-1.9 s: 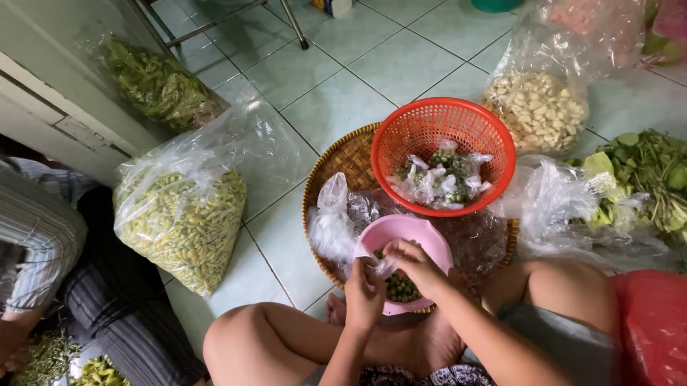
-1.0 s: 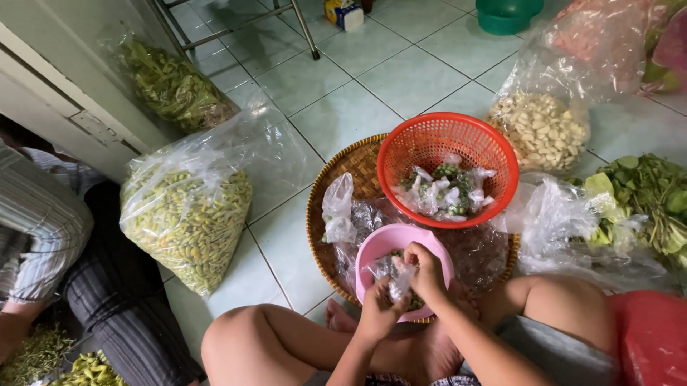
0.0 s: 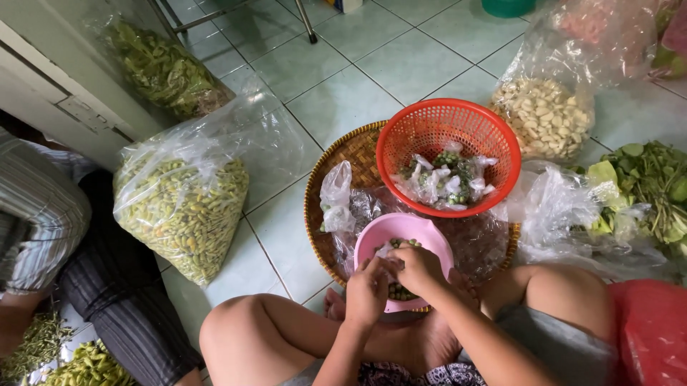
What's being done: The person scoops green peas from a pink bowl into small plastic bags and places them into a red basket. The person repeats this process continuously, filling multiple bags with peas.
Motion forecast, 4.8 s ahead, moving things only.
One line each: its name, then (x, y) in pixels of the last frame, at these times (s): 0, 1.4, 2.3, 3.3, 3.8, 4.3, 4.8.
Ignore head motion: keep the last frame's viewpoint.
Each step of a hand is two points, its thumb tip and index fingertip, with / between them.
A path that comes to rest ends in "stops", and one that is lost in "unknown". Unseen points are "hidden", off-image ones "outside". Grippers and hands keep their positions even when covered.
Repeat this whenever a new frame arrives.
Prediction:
small clear plastic bag: (388, 258) (362, 245) (378, 255) (379, 260) (382, 252) (372, 253) (380, 258)
left hand: (379, 275)/(392, 271) (364, 271)/(365, 265) (397, 282)/(394, 283) (393, 279)/(398, 274) (380, 268)/(383, 265) (375, 268)/(376, 264) (387, 276)/(391, 274)
right hand: (385, 264)/(385, 259) (387, 286)/(390, 281) (387, 248)/(386, 256) (389, 256)/(381, 256) (400, 244)/(391, 232) (402, 288)/(403, 288) (385, 251)/(378, 251)

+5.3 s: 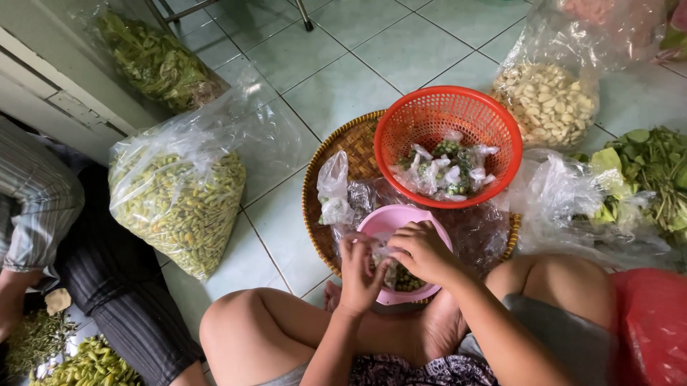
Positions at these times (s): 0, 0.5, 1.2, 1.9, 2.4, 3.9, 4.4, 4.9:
small clear plastic bag: (381, 253) (403, 256) (351, 247) (338, 263) (310, 240) stops
small clear plastic bag: hidden hidden hidden hidden (553, 191) (363, 240) (380, 266) (359, 253)
left hand: (389, 258)/(375, 247) (394, 269)/(390, 259) (331, 249)/(319, 238) (368, 270)/(355, 234) (345, 241)/(307, 218) (371, 260)/(334, 260) (382, 265)/(382, 270) (376, 261)/(370, 262)
right hand: (395, 256)/(390, 250) (417, 222)/(421, 223) (419, 225)/(417, 221) (525, 243)/(562, 209) (558, 201)/(563, 201) (392, 246)/(403, 251) (395, 249)/(390, 248) (389, 256)/(390, 255)

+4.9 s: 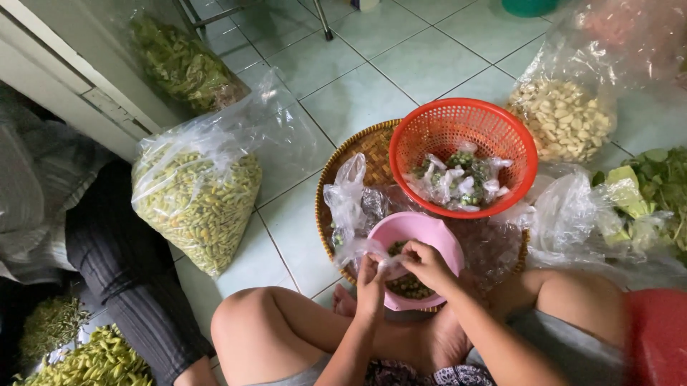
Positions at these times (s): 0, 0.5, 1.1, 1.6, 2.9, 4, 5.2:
small clear plastic bag: (370, 255) (397, 258) (400, 259) (393, 264) (373, 240) (393, 255) (392, 247)
left hand: (387, 264)/(381, 264) (395, 264)/(392, 272) (409, 269)/(392, 273) (396, 273)/(397, 266) (370, 267)/(377, 253) (403, 277)/(404, 272) (381, 265)/(381, 263)
right hand: (400, 260)/(401, 259) (405, 252)/(409, 255) (417, 257)/(412, 250) (405, 266)/(395, 259) (405, 292)/(404, 278) (414, 263)/(395, 260) (412, 293)/(410, 253)

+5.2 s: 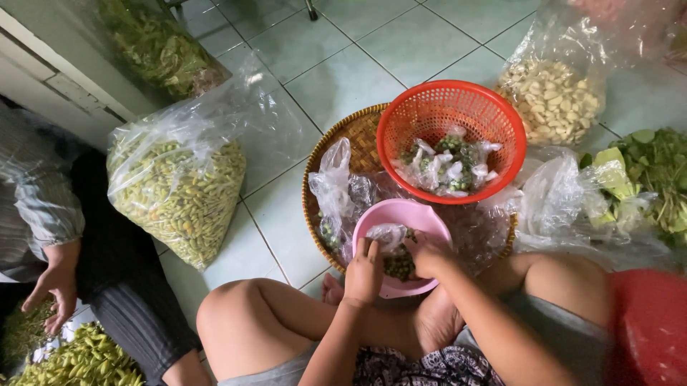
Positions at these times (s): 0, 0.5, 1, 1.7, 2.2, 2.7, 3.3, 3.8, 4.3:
left hand: (376, 254)/(376, 253) (381, 255)/(383, 251) (381, 254)/(383, 250) (384, 253)/(388, 249) (383, 251)/(388, 247) (372, 243)/(376, 238) (385, 254)/(384, 249) (386, 256)/(388, 250) (383, 256)/(383, 244)
right hand: (407, 281)/(404, 241) (420, 273)/(422, 263) (418, 286)/(416, 279) (403, 245)/(401, 238) (405, 246)/(385, 239) (421, 272)/(413, 265) (412, 283)/(414, 279) (405, 249)/(400, 247) (396, 259)/(401, 250)

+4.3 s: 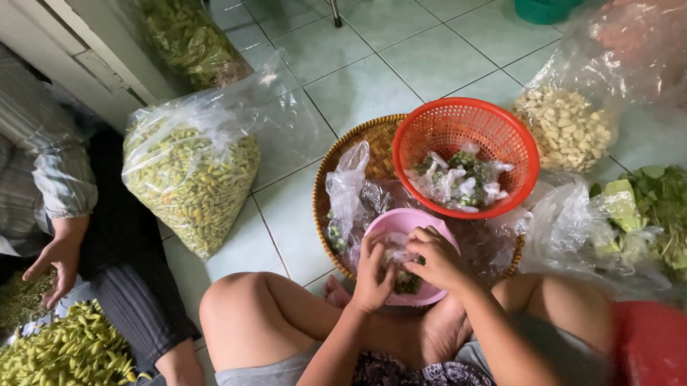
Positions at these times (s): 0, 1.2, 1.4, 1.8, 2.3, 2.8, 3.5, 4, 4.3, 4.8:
small clear plastic bag: (396, 251) (404, 281) (407, 271) (395, 265) (382, 242) (410, 277) (400, 258) (398, 256) (402, 263) (394, 253)
left hand: (392, 262)/(393, 249) (398, 286)/(391, 275) (389, 274)/(387, 262) (382, 253)/(401, 255) (382, 268)/(380, 266) (393, 276)/(401, 270) (388, 273)/(392, 261) (385, 254)/(386, 250) (391, 263)/(390, 268) (382, 249)/(379, 260)
right hand: (403, 266)/(409, 258) (408, 289)/(421, 288) (424, 280)/(425, 282) (388, 282)/(391, 282) (406, 269)/(412, 266) (402, 253)/(400, 252) (393, 262)/(390, 252) (398, 248)/(390, 243) (401, 253)/(399, 249) (395, 260)/(398, 256)

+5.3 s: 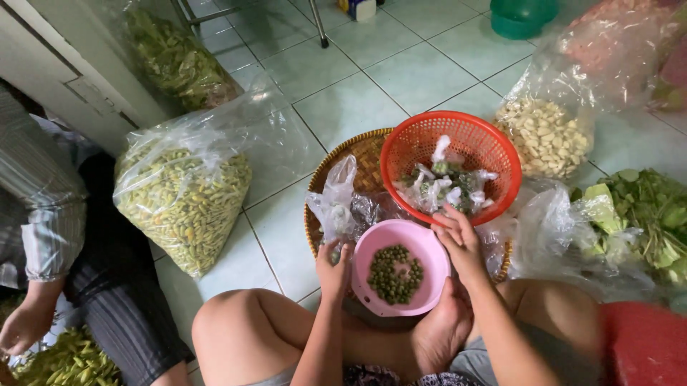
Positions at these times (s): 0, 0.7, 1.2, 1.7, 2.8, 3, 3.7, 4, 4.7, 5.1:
small clear plastic bag: (334, 241) (428, 265) (452, 248) (462, 233) (446, 225) (438, 226) (387, 269) (376, 268) (405, 285) (414, 280)
pink plastic bowl: (400, 268) (401, 267) (407, 276) (421, 261) stops
left hand: (348, 245)/(341, 239) (355, 287)/(357, 289) (384, 299)/(357, 302) (351, 329)/(327, 329) (369, 143)/(362, 159) (389, 256)/(388, 262) (385, 272)/(389, 261) (365, 267)/(377, 284) (389, 274)/(386, 271) (407, 288)/(414, 284)
right hand: (438, 230)/(447, 204) (425, 256)/(423, 256) (453, 243)/(450, 238) (469, 227)/(465, 226) (452, 231)/(452, 217) (437, 232)/(436, 221) (405, 291)/(405, 281) (405, 282)/(402, 274) (408, 275)/(400, 268) (406, 271)/(408, 268)

